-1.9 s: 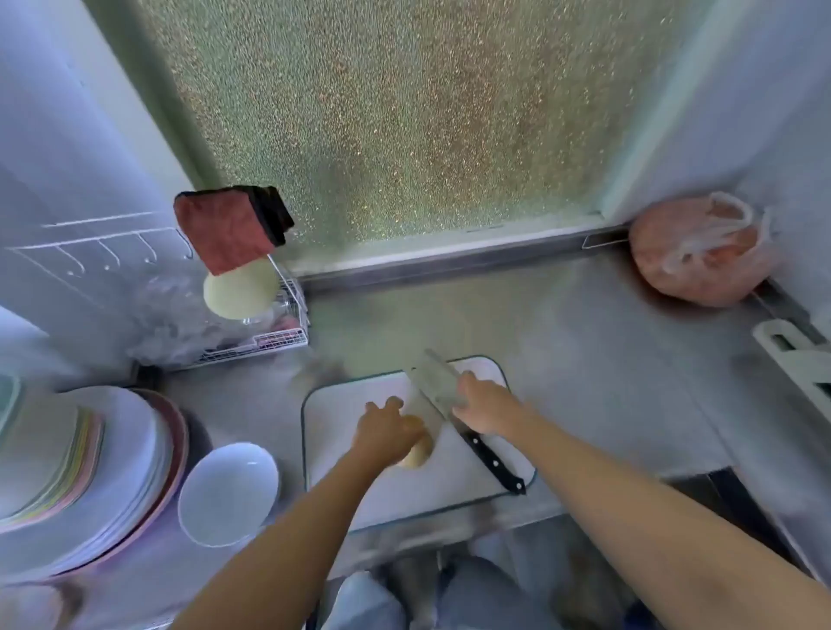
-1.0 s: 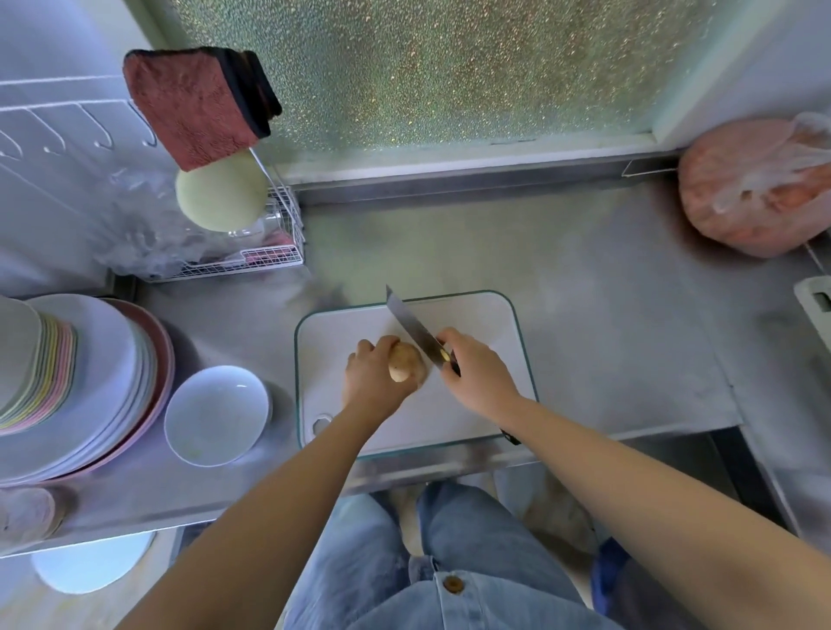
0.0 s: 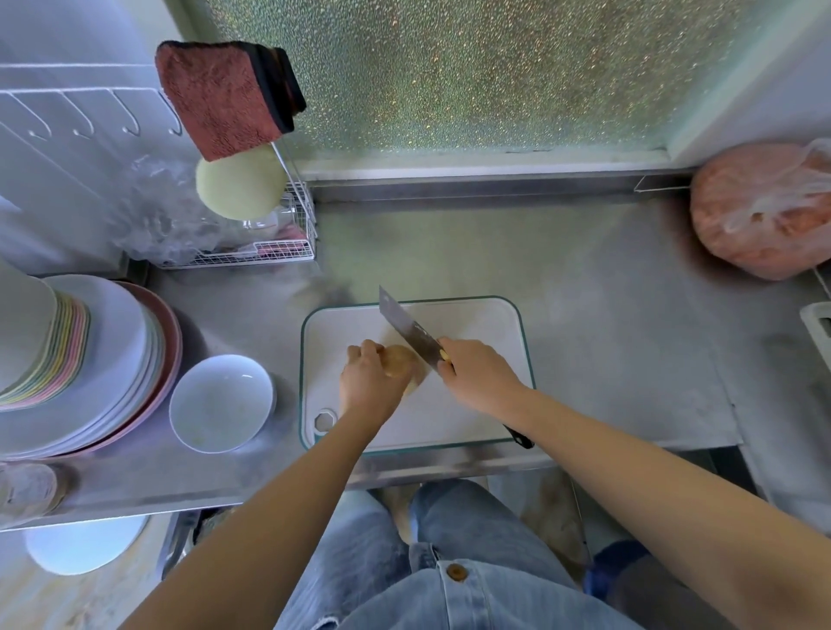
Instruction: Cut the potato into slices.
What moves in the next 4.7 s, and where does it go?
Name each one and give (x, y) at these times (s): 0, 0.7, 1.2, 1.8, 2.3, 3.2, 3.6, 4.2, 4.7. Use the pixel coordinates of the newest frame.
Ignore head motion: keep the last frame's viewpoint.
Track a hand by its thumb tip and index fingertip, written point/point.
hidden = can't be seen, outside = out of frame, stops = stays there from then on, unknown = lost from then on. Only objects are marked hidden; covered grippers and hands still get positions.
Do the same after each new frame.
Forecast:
right hand: (441, 353)/(439, 357) (437, 373)/(432, 363) (445, 360)/(446, 363) (435, 375)/(433, 369) (439, 360)/(439, 357) (441, 355)/(444, 358) (447, 367)/(452, 369) (438, 362)/(442, 362) (442, 371)/(445, 372)

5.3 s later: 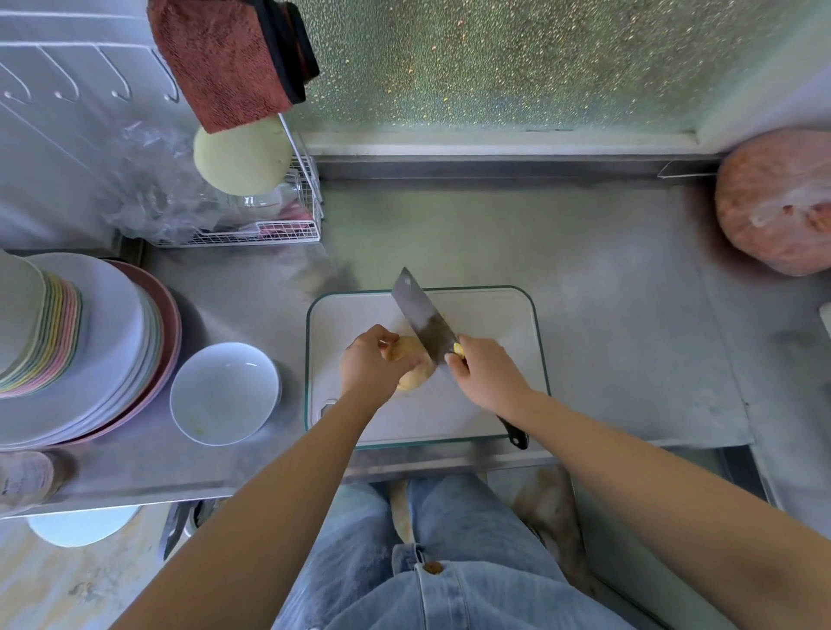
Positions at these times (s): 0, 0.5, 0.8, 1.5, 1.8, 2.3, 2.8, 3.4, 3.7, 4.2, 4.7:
kitchen knife with black handle: (441, 340) (442, 352) (435, 354) (422, 355) (418, 356) (420, 348) (419, 349) (412, 350) (416, 345) (422, 357) (423, 349)
potato: (410, 361) (410, 362) (410, 362) (393, 354) (392, 354) (393, 357) stops
left hand: (424, 353)/(399, 341) (423, 355)/(398, 342) (426, 356)/(400, 342) (407, 362)/(381, 343) (406, 361)/(383, 339) (406, 361)/(381, 335) (399, 349)/(378, 343) stops
right hand: (450, 353)/(458, 360) (455, 358)/(462, 363) (444, 363)/(451, 367) (438, 385)/(438, 363) (438, 382)/(432, 359) (433, 372)/(437, 370) (446, 377)/(451, 375) (429, 377)/(431, 374) (437, 371)/(443, 369) (442, 385)/(445, 384) (446, 378)/(452, 378)

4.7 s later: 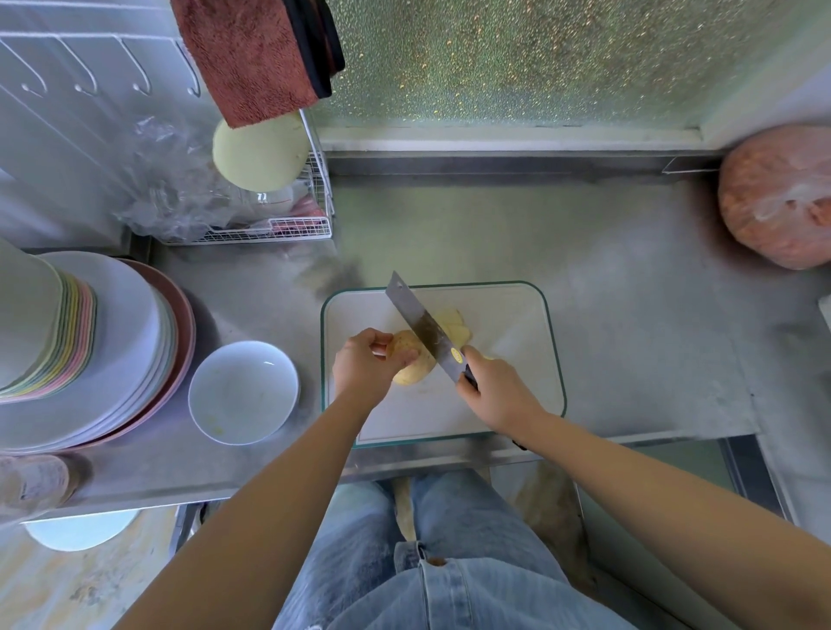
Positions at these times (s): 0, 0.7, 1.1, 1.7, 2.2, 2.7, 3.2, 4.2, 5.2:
kitchen knife with black handle: (441, 346) (436, 355) (455, 337) (445, 348) (436, 354) (436, 351) (445, 349) (433, 351) (421, 346)
left hand: (414, 347)/(395, 340) (424, 366)/(395, 339) (422, 370)/(396, 336) (418, 350)/(401, 336) stops
right hand: (465, 374)/(471, 374) (459, 383)/(460, 377) (470, 365)/(475, 363) (465, 373)/(472, 373) (456, 383)/(460, 384) (450, 382)/(457, 383) (465, 370)/(477, 379) (450, 381)/(455, 381) (437, 377)/(443, 372)

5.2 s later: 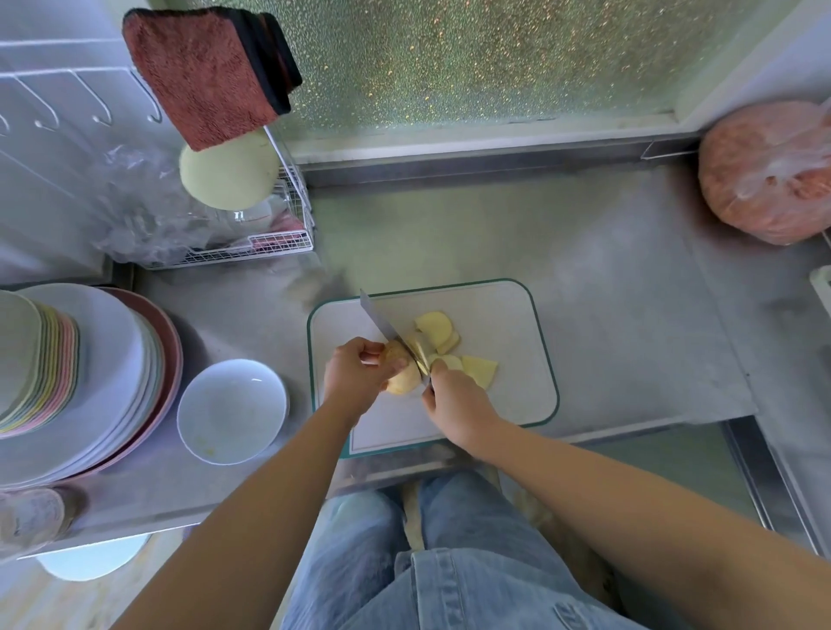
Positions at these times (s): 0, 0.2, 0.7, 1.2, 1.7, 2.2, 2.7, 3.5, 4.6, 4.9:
kitchen knife with black handle: (408, 351) (415, 348) (429, 338) (425, 353) (417, 354) (408, 353) (424, 339) (425, 357) (416, 343) (418, 349)
right hand: (426, 381)/(432, 376) (429, 378)/(437, 380) (450, 358)/(471, 370) (452, 374)/(469, 385) (441, 376)/(452, 385) (426, 382)/(434, 390) (444, 358)/(462, 369) (453, 379)/(467, 389) (436, 362)/(452, 375) (443, 364)/(459, 377)

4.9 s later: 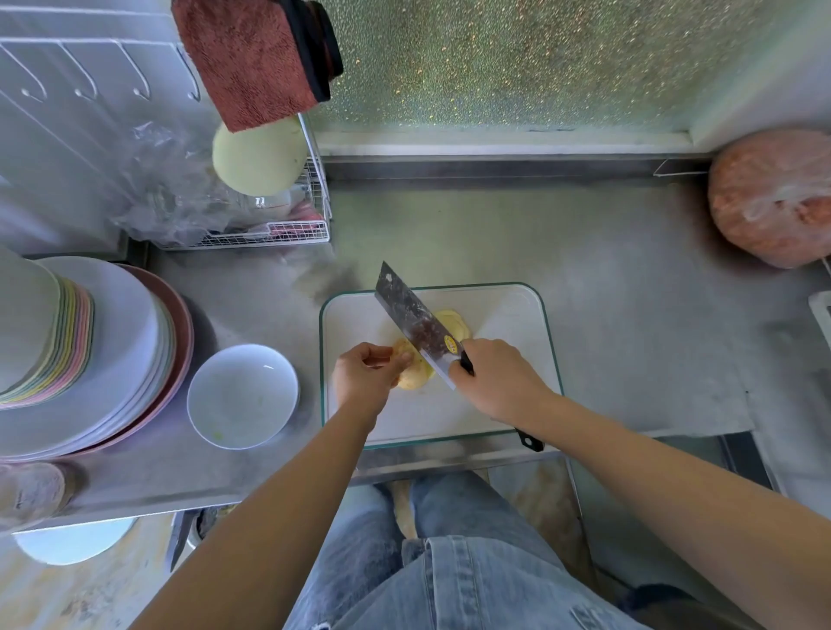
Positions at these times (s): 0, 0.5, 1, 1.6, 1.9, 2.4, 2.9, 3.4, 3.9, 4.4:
kitchen knife with black handle: (436, 344) (434, 352) (417, 351) (434, 339) (433, 351) (415, 350) (410, 347) (446, 329) (422, 353) (471, 345)
potato: (412, 365) (410, 365) (408, 366) (410, 364) (410, 367) (407, 370) (407, 368) (405, 367) (360, 361) (391, 360)
pile of potato slices: (451, 330) (451, 330) (451, 330) (451, 330) (451, 330) (451, 330) (451, 330) (450, 332) (450, 333) (490, 320)
left hand: (411, 353)/(395, 358) (411, 356)/(396, 357) (412, 355)/(397, 357) (409, 356)/(395, 356) (408, 358)/(395, 358) (408, 358)/(397, 358) (409, 355)/(396, 356) (409, 372)/(413, 348) (361, 350)/(343, 354) (395, 348)/(376, 355)
right hand: (459, 361)/(476, 373) (455, 370)/(470, 382) (434, 377)/(445, 395) (452, 358)/(470, 372) (454, 370)/(471, 382) (434, 374)/(442, 385) (428, 377)/(437, 389) (460, 346)/(468, 360) (438, 373)/(456, 382) (485, 364)/(500, 375)

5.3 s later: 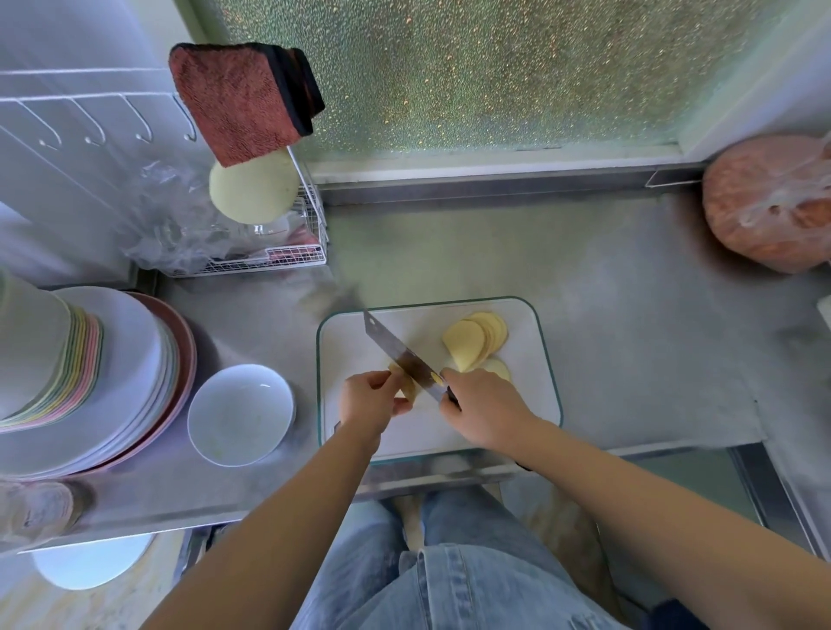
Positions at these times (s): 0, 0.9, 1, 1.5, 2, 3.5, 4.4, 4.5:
kitchen knife with black handle: (425, 377) (421, 365) (419, 371) (415, 378) (410, 372) (403, 371) (395, 363) (411, 356)
potato: (404, 382) (403, 383) (403, 383) (402, 382) (404, 381) (399, 380) (380, 382) (381, 383)
left hand: (400, 371)/(407, 380) (400, 372)/(398, 374) (398, 373)/(398, 375) (399, 372)/(400, 378) (400, 372)/(404, 380) (404, 381)/(403, 386) (377, 381)/(378, 394) (376, 380)/(378, 394)
right hand: (443, 391)/(448, 392) (434, 381)/(439, 381) (437, 386)/(442, 386) (434, 397)/(438, 394) (428, 396)/(432, 395) (416, 390)/(427, 394) (407, 384)/(416, 394) (423, 378)/(431, 390)

